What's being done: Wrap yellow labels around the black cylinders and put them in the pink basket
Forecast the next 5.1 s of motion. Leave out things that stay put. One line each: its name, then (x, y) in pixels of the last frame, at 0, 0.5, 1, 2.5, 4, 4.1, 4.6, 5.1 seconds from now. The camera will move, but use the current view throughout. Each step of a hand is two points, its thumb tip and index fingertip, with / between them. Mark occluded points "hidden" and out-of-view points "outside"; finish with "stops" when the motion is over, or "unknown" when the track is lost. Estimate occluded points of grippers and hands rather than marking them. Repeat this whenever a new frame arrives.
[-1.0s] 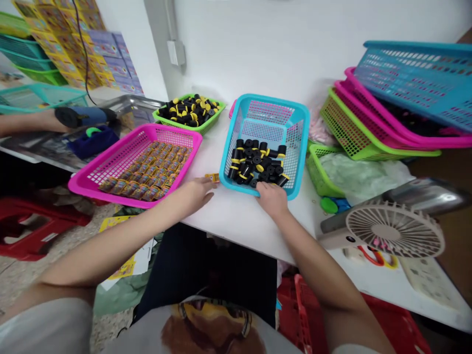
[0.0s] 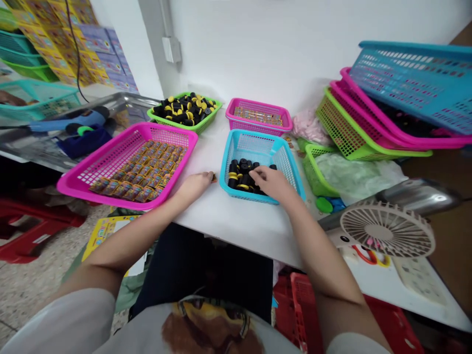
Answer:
black cylinder with yellow cap: hidden (252, 170) (271, 171) (255, 188) (243, 200) (245, 199) (193, 175) (142, 177)
yellow printed label: hidden (218, 205) (247, 184) (248, 188) (240, 202) (242, 201) (190, 176) (141, 179)
stack of yellow labels: (213, 178) (218, 206) stops
left hand: (207, 181)/(209, 179) (215, 212)/(219, 215) (254, 183)/(247, 182) (254, 200)/(249, 158) (257, 215)/(260, 174) (257, 212)/(262, 175) (203, 185)/(195, 175) (154, 175)/(151, 175)
right hand: (250, 175)/(251, 178) (247, 173)/(246, 162) (265, 176)/(275, 163) (261, 194)/(265, 186) (242, 212)/(239, 205) (244, 207)/(240, 201) (244, 204)/(244, 198) (262, 185)/(259, 183)

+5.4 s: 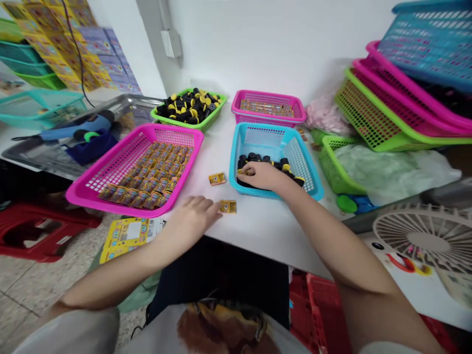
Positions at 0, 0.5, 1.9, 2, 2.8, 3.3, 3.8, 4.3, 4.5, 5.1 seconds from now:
black cylinder with yellow cap: (244, 173) (277, 171) (289, 190) (287, 188) (272, 191) (270, 187) (270, 185) (274, 197) (263, 197) (261, 203)
yellow printed label: (228, 206) (228, 206) (271, 195) (271, 194) (266, 192) (267, 187) (265, 185) (270, 199) (259, 199) (258, 205)
left hand: (216, 212)/(217, 206) (218, 213)/(221, 217) (272, 203)/(270, 189) (271, 202)/(269, 190) (274, 202)/(280, 176) (270, 194)/(279, 171) (273, 196)/(272, 161) (283, 210)/(280, 171) (272, 211)/(279, 180) (276, 222)/(279, 185)
right hand: (240, 179)/(241, 178) (267, 172)/(269, 165) (296, 188)/(295, 192) (290, 189)/(293, 193) (275, 196)/(281, 204) (273, 192)/(276, 184) (274, 194)/(281, 180) (262, 210)/(276, 188) (257, 212)/(262, 195) (264, 218)/(260, 209)

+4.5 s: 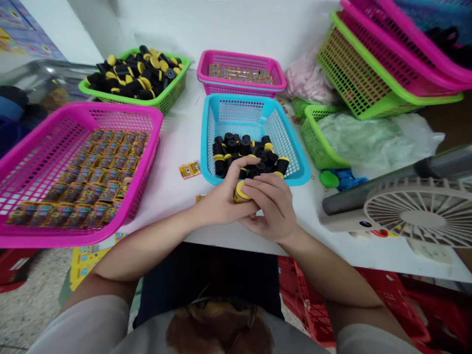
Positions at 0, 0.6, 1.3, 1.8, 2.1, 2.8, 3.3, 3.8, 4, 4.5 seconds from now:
black cylinder with yellow cap: (242, 192) (240, 200) (55, 181) hidden hidden hidden hidden hidden hidden hidden
black cylinder with yellow cap: hidden hidden hidden hidden hidden (261, 154) (283, 160) (285, 176) (273, 178) (260, 189)
yellow printed label: (238, 195) (236, 203) (52, 184) hidden hidden hidden hidden hidden hidden hidden
yellow printed label: hidden hidden (205, 203) (205, 203) (206, 201) (204, 199) (247, 186) (256, 189) (248, 184) (245, 190)
left hand: (255, 206)/(260, 166) (261, 223)/(260, 175) (71, 194)/(66, 171) (145, 207)/(151, 193) (204, 219)/(210, 213) (194, 216)/(212, 206) (258, 194)/(235, 190) (250, 197)/(256, 162) (250, 192)/(250, 154) (252, 204)/(246, 154)
right hand: (237, 212)/(239, 194) (246, 217)/(240, 209) (259, 177)/(257, 169) (221, 181)/(228, 178) (221, 181)/(228, 180) (264, 155)/(269, 142) (282, 170)/(282, 151) (301, 180)/(298, 181) (284, 185)/(292, 185) (263, 203)/(271, 188)

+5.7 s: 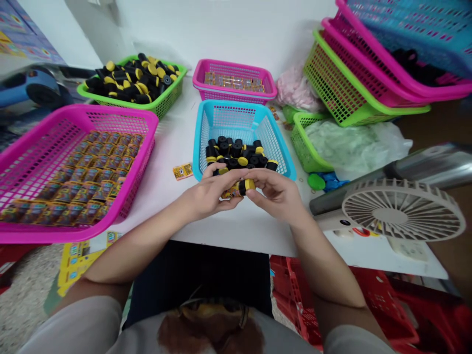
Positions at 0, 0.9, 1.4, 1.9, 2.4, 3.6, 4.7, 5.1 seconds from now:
black cylinder with yellow cap: (240, 187) (235, 180) (233, 197) (227, 198) (227, 203) (41, 182) hidden hidden
black cylinder with yellow cap: hidden hidden hidden hidden hidden hidden (269, 153) (259, 164)
yellow printed label: (232, 190) (230, 183) (229, 201) hidden hidden (41, 184) hidden hidden
yellow printed label: hidden hidden (195, 199) (195, 199) (195, 199) (195, 199) (197, 201) (243, 183)
left hand: (241, 196)/(247, 168) (245, 192)/(226, 146) (249, 211)/(245, 166) (248, 207)/(239, 164) (248, 219)/(243, 165) (64, 179)/(58, 174) (184, 216)/(209, 207) (241, 190)/(215, 196)
right hand: (246, 193)/(243, 180) (237, 199)/(236, 176) (228, 213)/(229, 196) (226, 210)/(220, 205) (229, 216)/(222, 212) (227, 172)/(227, 165) (275, 155)/(270, 141) (252, 172)/(254, 153)

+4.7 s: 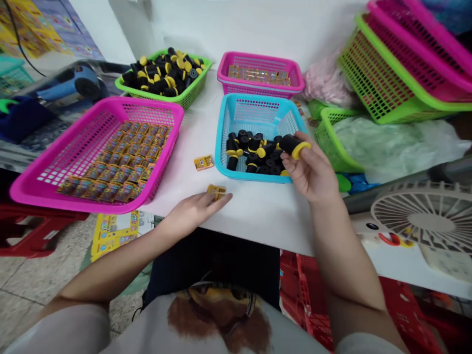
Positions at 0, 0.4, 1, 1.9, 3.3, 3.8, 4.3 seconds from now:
black cylinder with yellow cap: (294, 147) (284, 157) (301, 156) (280, 163) (276, 168) (264, 171) (261, 170)
yellow printed label: (216, 191) (269, 173) (262, 171) (257, 167) (259, 169) (251, 173) (256, 173)
left hand: (203, 204)/(227, 198) (266, 180)/(239, 184) (254, 171)/(244, 176) (251, 174)/(258, 160) (252, 177)/(262, 160) (262, 183)/(262, 165) (265, 183)/(255, 133)
right hand: (301, 148)/(296, 135) (276, 164)/(278, 147) (309, 158)/(303, 144) (278, 176)/(288, 152) (272, 180)/(277, 158) (270, 179)/(270, 159) (265, 188)/(257, 170)

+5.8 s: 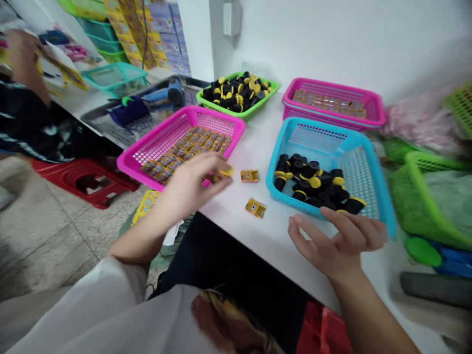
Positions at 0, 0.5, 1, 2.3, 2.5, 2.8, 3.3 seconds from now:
black cylinder with yellow cap: (221, 174) (160, 149) hidden hidden hidden hidden hidden
black cylinder with yellow cap: hidden hidden hidden (358, 183) (402, 195) (359, 203) (341, 200)
yellow printed label: (216, 176) (158, 150) hidden hidden hidden hidden hidden
yellow printed label: (256, 207) (256, 207) (257, 207) (326, 184) (322, 192) (317, 203) (316, 200)
left hand: (231, 179)/(228, 174) (171, 152)/(162, 148) (247, 215)/(256, 211) (325, 198)/(329, 182) (323, 198)/(334, 164) (314, 210)/(328, 182) (314, 209)/(329, 177)
right hand: (293, 220)/(291, 223) (309, 200)/(306, 196) (271, 184)/(279, 182) (359, 189)/(359, 177) (417, 205)/(431, 185) (384, 213)/(382, 196) (351, 208)/(354, 197)

